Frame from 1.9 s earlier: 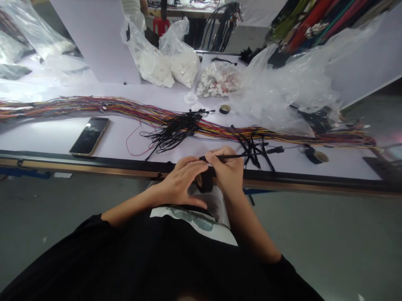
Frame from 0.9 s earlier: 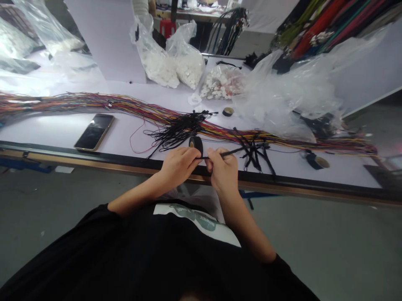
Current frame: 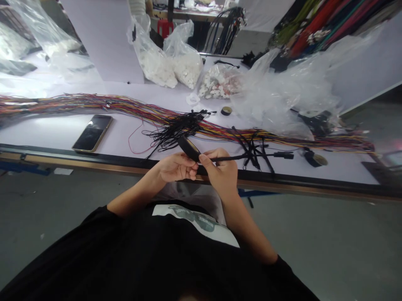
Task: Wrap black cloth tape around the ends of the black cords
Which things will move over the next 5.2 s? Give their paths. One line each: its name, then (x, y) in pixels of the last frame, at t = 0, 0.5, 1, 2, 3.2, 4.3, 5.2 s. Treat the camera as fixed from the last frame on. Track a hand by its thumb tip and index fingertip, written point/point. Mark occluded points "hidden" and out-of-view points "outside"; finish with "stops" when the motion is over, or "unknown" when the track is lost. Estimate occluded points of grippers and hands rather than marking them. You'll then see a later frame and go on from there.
large black cloth tape roll: (189, 149) (196, 160) (204, 167) (198, 167) (211, 142) stops
black cord with connector: (231, 158) (231, 156) (237, 162) (204, 139) (193, 147) (257, 152) hidden
left hand: (197, 165)/(196, 162) (206, 181)/(200, 159) (200, 165)/(201, 162) (197, 161)/(193, 161) (195, 169)/(192, 176) (191, 135)/(189, 134) (182, 113)/(184, 111)
right hand: (201, 154)/(204, 162) (205, 153)/(207, 162) (202, 155)/(207, 165) (196, 159)/(190, 153) (213, 147)/(208, 134) (253, 148)/(261, 148) (216, 149)/(213, 147)

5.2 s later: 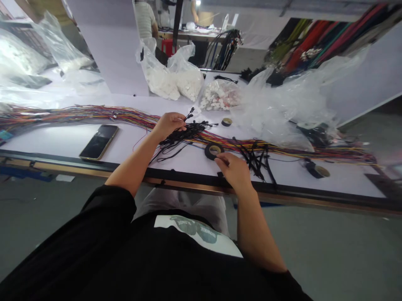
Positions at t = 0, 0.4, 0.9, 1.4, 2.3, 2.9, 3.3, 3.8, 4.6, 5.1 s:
large black cloth tape roll: (214, 150) (214, 150) (214, 150) (214, 150) (214, 150) (214, 150) (214, 150) (215, 151) (216, 151) (207, 156)
black cord with connector: (180, 123) (179, 124) (190, 125) (197, 128) (196, 122) (195, 129) (193, 136) (195, 144) (195, 148) (196, 151)
left hand: (184, 124)/(186, 123) (180, 117)/(181, 119) (193, 123)/(192, 122) (174, 115)/(168, 118) (180, 130)/(179, 120) (166, 131)/(175, 123) (194, 137)/(194, 135) (198, 147)/(194, 146) (200, 150)/(197, 148) (203, 154)/(203, 151)
right hand: (217, 159)/(214, 156) (210, 156)/(208, 156) (194, 123)/(194, 121) (220, 116)/(221, 120) (217, 109)/(219, 115) (202, 116)/(207, 118) (201, 121)/(205, 122) (202, 134)/(204, 139) (212, 159)/(211, 153) (206, 162)/(203, 160)

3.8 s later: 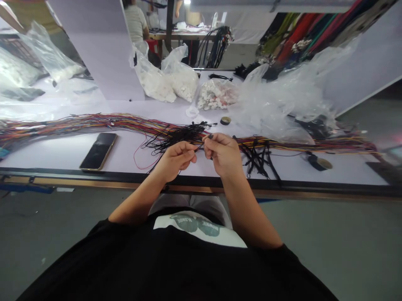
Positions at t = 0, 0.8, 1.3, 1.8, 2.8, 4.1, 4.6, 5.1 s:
large black cloth tape roll: (214, 153) (217, 152) (209, 159) (211, 161) (207, 148) (198, 152) (201, 151) (196, 149)
black cord with connector: (197, 148) (197, 151) (198, 154) (204, 156) (209, 165) stops
left hand: (201, 152)/(195, 149) (201, 153)/(198, 151) (206, 157)/(204, 154) (206, 157)/(207, 158) (213, 165)/(207, 164) (211, 151)/(204, 158) (204, 162)/(203, 163) (210, 157)/(205, 158)
right hand: (203, 138)/(206, 142) (214, 160)/(212, 153) (209, 165)/(205, 162) (206, 166)/(205, 162) (215, 159)/(209, 154) (211, 159)/(213, 162) (210, 161)/(213, 164) (209, 163)/(212, 167)

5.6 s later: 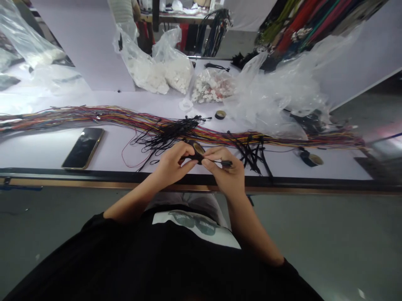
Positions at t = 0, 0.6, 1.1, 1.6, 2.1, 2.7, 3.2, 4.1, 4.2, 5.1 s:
large black cloth tape roll: (197, 152) (188, 147) (200, 167) (195, 153) (187, 150) (204, 169) (201, 179) (199, 164) (199, 164) (204, 162)
black cord with connector: (205, 161) (207, 163) (209, 160) (210, 161) (212, 161) (211, 163) (214, 159) (206, 156) (204, 154) (208, 161)
left hand: (198, 163)/(194, 158) (200, 153)/(199, 155) (203, 191)/(202, 165) (199, 163)/(197, 168) (196, 152)/(193, 161) (201, 165)/(198, 168) (200, 167)/(201, 170) (190, 156)/(197, 157) (189, 154)/(193, 155) (195, 164)/(196, 165)
right hand: (202, 159)/(208, 162) (198, 159)/(201, 164) (204, 155)/(211, 163) (199, 159)/(204, 161) (205, 154)/(210, 161) (204, 159)/(209, 165) (206, 156)/(211, 160) (197, 166)/(194, 167) (198, 167)/(195, 168) (202, 165)/(195, 150)

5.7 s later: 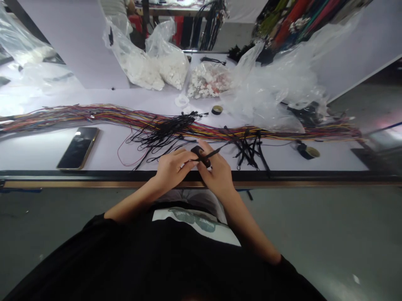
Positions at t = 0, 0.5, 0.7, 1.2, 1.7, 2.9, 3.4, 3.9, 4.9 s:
large black cloth tape roll: (201, 156) (199, 163) (192, 150) (195, 146) (186, 149) (189, 147) (204, 158) (197, 143) (198, 152)
black cord with connector: (210, 155) (210, 151) (213, 153) (214, 151) (219, 157) (219, 162) (225, 165) (224, 163) (227, 165)
left hand: (193, 160)/(196, 159) (195, 158)/(197, 155) (194, 155)/(192, 156) (193, 151)/(191, 152) (196, 148)/(200, 157) (194, 149)/(197, 151) (202, 163)/(197, 160) (199, 151)/(194, 147) (198, 163)/(196, 162)
right hand: (199, 161)/(193, 142) (201, 151)/(202, 156) (201, 148)/(204, 156) (203, 148)/(204, 152) (207, 154)/(208, 160) (202, 154)/(204, 161) (207, 155)/(208, 161) (205, 156)/(206, 160) (208, 157)/(210, 160)

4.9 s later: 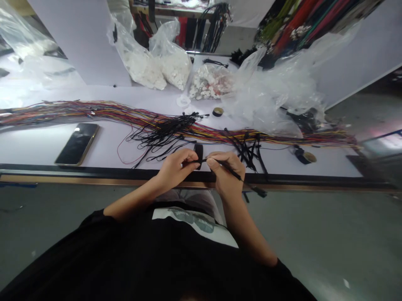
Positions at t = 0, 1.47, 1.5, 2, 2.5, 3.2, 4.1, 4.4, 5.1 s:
large black cloth tape roll: (198, 153) (202, 169) (201, 167) (204, 154) (208, 140) (215, 141) (210, 150) stops
black cord with connector: (226, 166) (222, 161) (222, 160) (215, 130) (198, 140) (203, 139) (210, 154) (210, 151) hidden
left hand: (197, 163)/(196, 163) (200, 166)/(198, 162) (200, 164)/(197, 162) (194, 146)/(199, 147) (194, 151)/(192, 156) (197, 160)/(191, 168) (191, 159)/(186, 162) (186, 159)/(187, 155) (179, 147)/(177, 144)
right hand: (208, 158)/(210, 161) (199, 160)/(204, 163) (198, 160)/(204, 163) (196, 154)/(194, 145) (201, 150)/(192, 138) (209, 140)/(204, 138) (205, 146)/(204, 150) (199, 152)/(200, 155) (206, 158)/(205, 152)

